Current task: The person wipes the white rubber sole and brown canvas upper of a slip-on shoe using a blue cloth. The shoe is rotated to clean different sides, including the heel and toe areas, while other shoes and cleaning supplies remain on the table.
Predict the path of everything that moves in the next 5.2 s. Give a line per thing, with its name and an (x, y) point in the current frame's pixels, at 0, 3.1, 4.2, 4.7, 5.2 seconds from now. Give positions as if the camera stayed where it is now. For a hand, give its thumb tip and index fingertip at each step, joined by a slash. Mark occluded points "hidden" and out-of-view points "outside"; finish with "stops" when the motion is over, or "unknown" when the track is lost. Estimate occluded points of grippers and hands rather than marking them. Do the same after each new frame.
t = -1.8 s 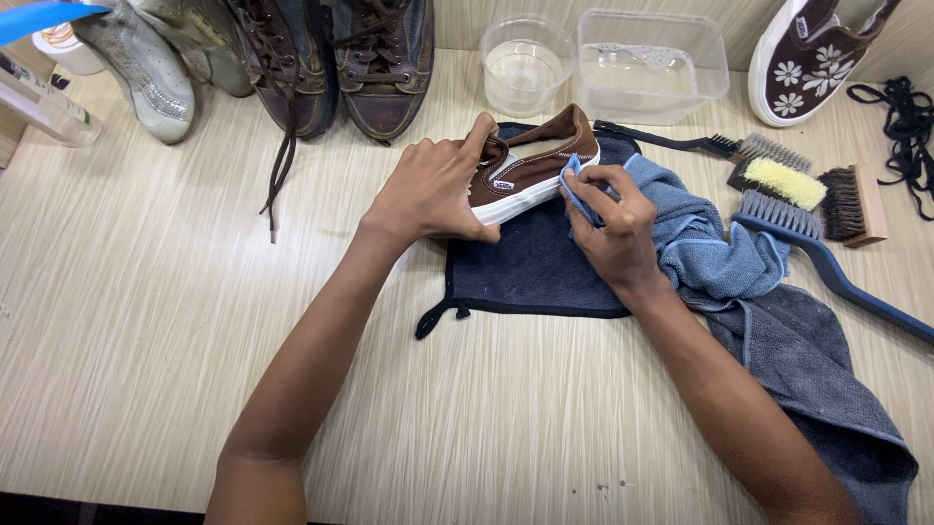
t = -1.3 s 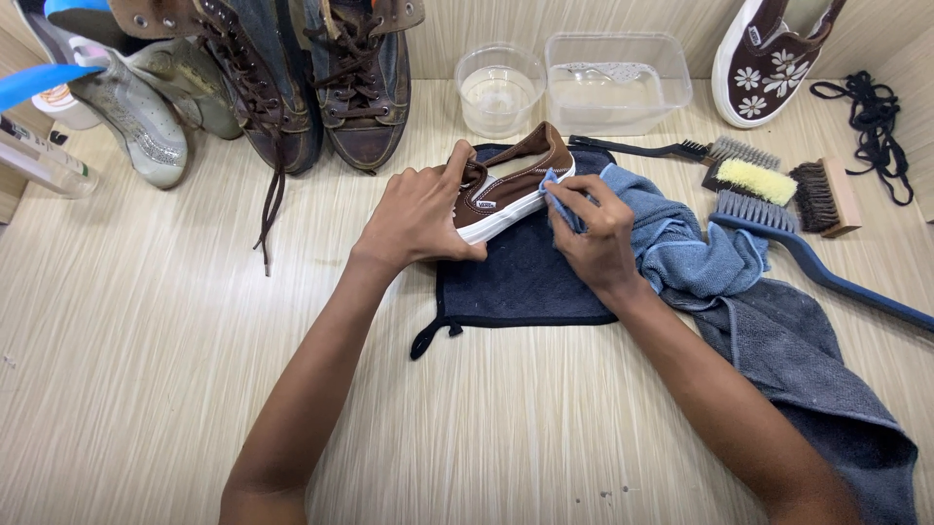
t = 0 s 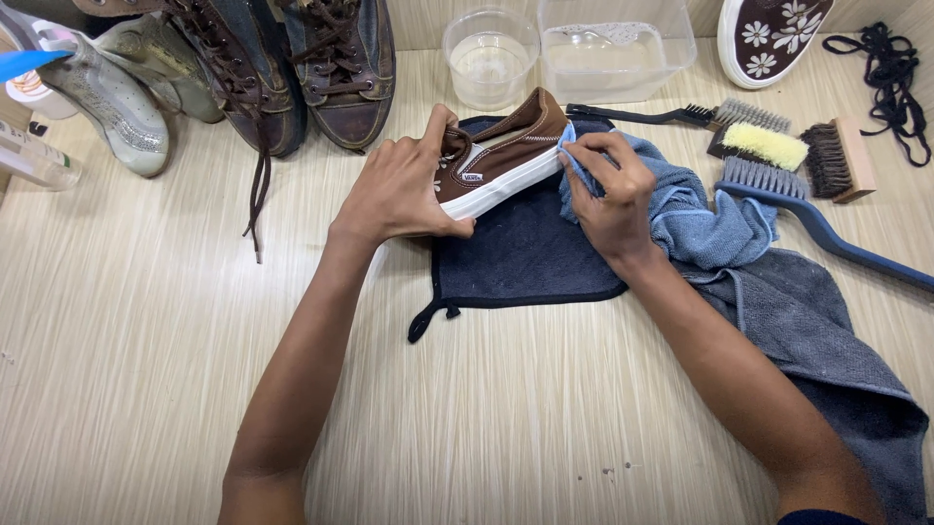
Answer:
brown slip-on shoe with white daisies: (470, 172) (438, 183) (419, 187) stops
light blue microfiber cloth: (683, 207) (643, 172) (658, 197) stops
left hand: (481, 233)/(451, 138) (532, 172)/(519, 177) (513, 156)/(506, 161) stops
right hand: (567, 144)/(565, 142) (597, 59)/(602, 39) (537, 173)/(527, 151) (527, 178)/(522, 160) (533, 154)/(530, 149)

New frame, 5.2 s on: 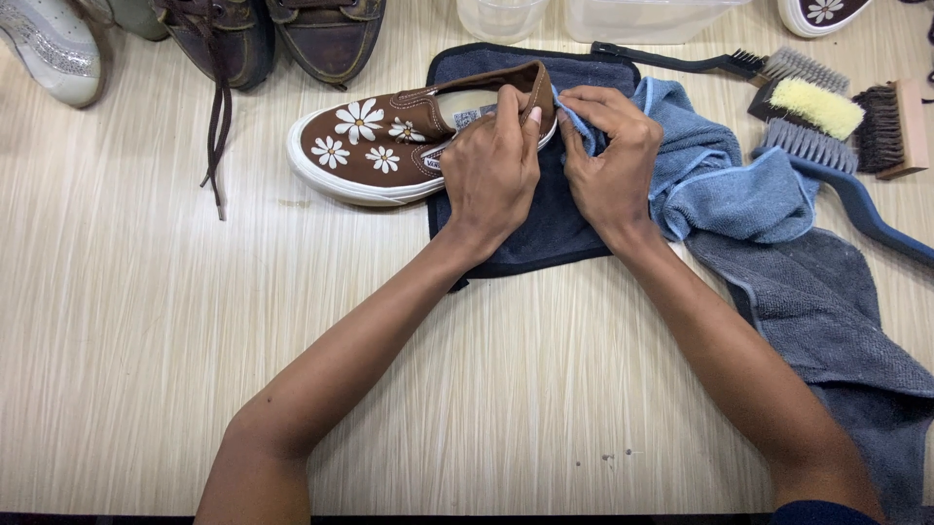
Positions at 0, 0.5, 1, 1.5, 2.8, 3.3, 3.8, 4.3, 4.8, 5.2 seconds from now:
left hand: (535, 108)/(523, 112) (535, 109)/(523, 111) (535, 110)/(522, 112) (538, 107)/(531, 116) (524, 51)/(519, 47) stops
right hand: (557, 104)/(554, 98) (558, 129)/(550, 107) (547, 125)/(541, 107) (556, 129)/(546, 98) (553, 89)/(545, 56) (560, 100)/(548, 60) (561, 98)/(549, 57) (562, 86)/(549, 49) stops

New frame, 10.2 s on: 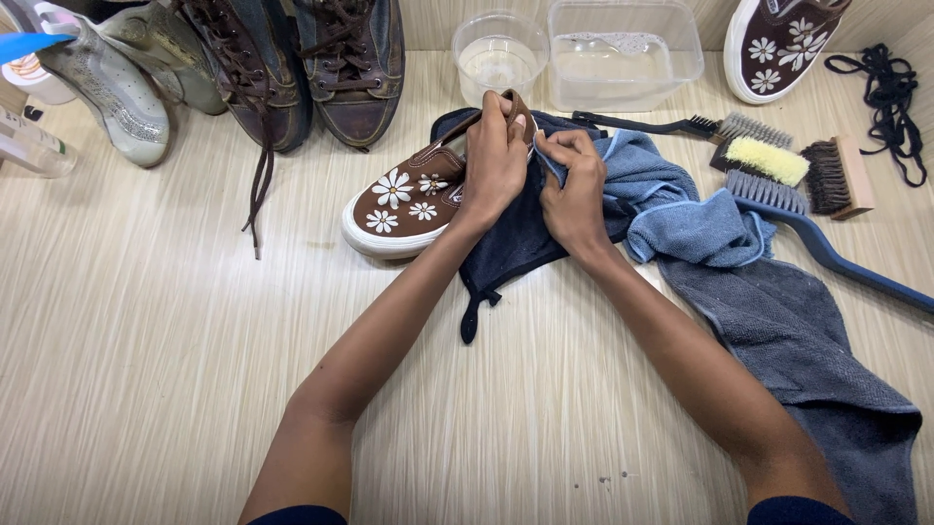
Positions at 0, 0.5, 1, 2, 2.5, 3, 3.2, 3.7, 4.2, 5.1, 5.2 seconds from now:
right hand: (551, 166)/(533, 129) (556, 167)/(533, 132) (558, 165)/(536, 128) (556, 150)/(535, 114) (551, 140)/(534, 115) (555, 152)/(536, 120) (557, 160)/(536, 129) (554, 152)/(535, 123) (550, 151)/(537, 119) (541, 123)/(535, 110) (542, 128)/(538, 115)

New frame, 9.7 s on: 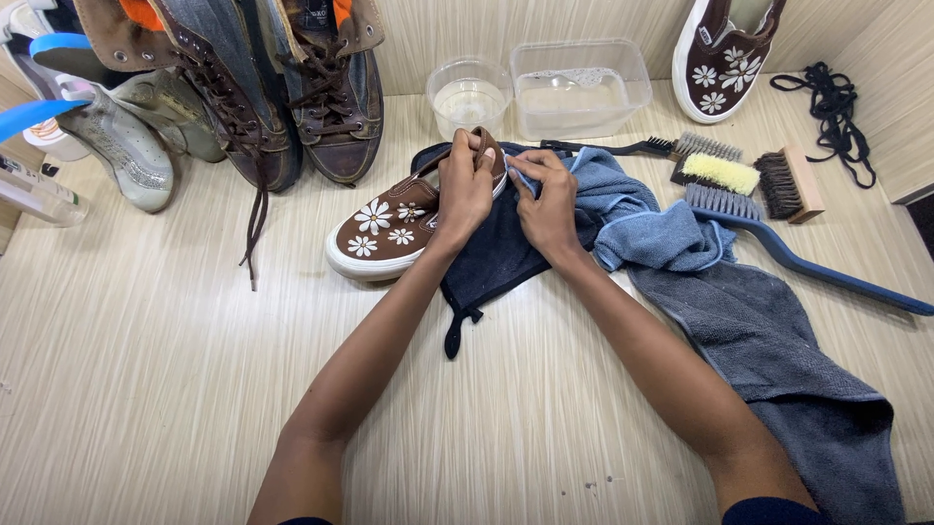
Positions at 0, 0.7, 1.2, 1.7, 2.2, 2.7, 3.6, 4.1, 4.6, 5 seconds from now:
brown slip-on shoe with white daisies: (414, 214) (390, 210) (395, 212) (393, 194) (469, 166) (472, 176) (398, 165) (411, 191) (446, 175) (419, 196)
light blue microfiber cloth: (629, 213) (622, 215) (622, 219) (626, 216) (642, 224) (618, 230) (588, 215) (632, 222) (641, 224) (605, 219)
left hand: (488, 153)/(487, 153) (466, 150)/(465, 150) (472, 153)/(471, 153) (454, 129)/(459, 128) (383, 129)/(386, 136) (365, 123)/(393, 120) (342, 129)/(390, 42) (452, 158)/(456, 131) (511, 184)/(494, 112) (483, 182)/(489, 170)
right hand: (511, 170)/(504, 154) (503, 168)/(495, 150) (501, 171)/(494, 154) (539, 144)/(529, 134) (566, 111)/(556, 102) (536, 141)/(523, 143) (573, 99)/(561, 88) (524, 124)/(511, 120) (517, 150)/(516, 136) (577, 106)/(561, 108)

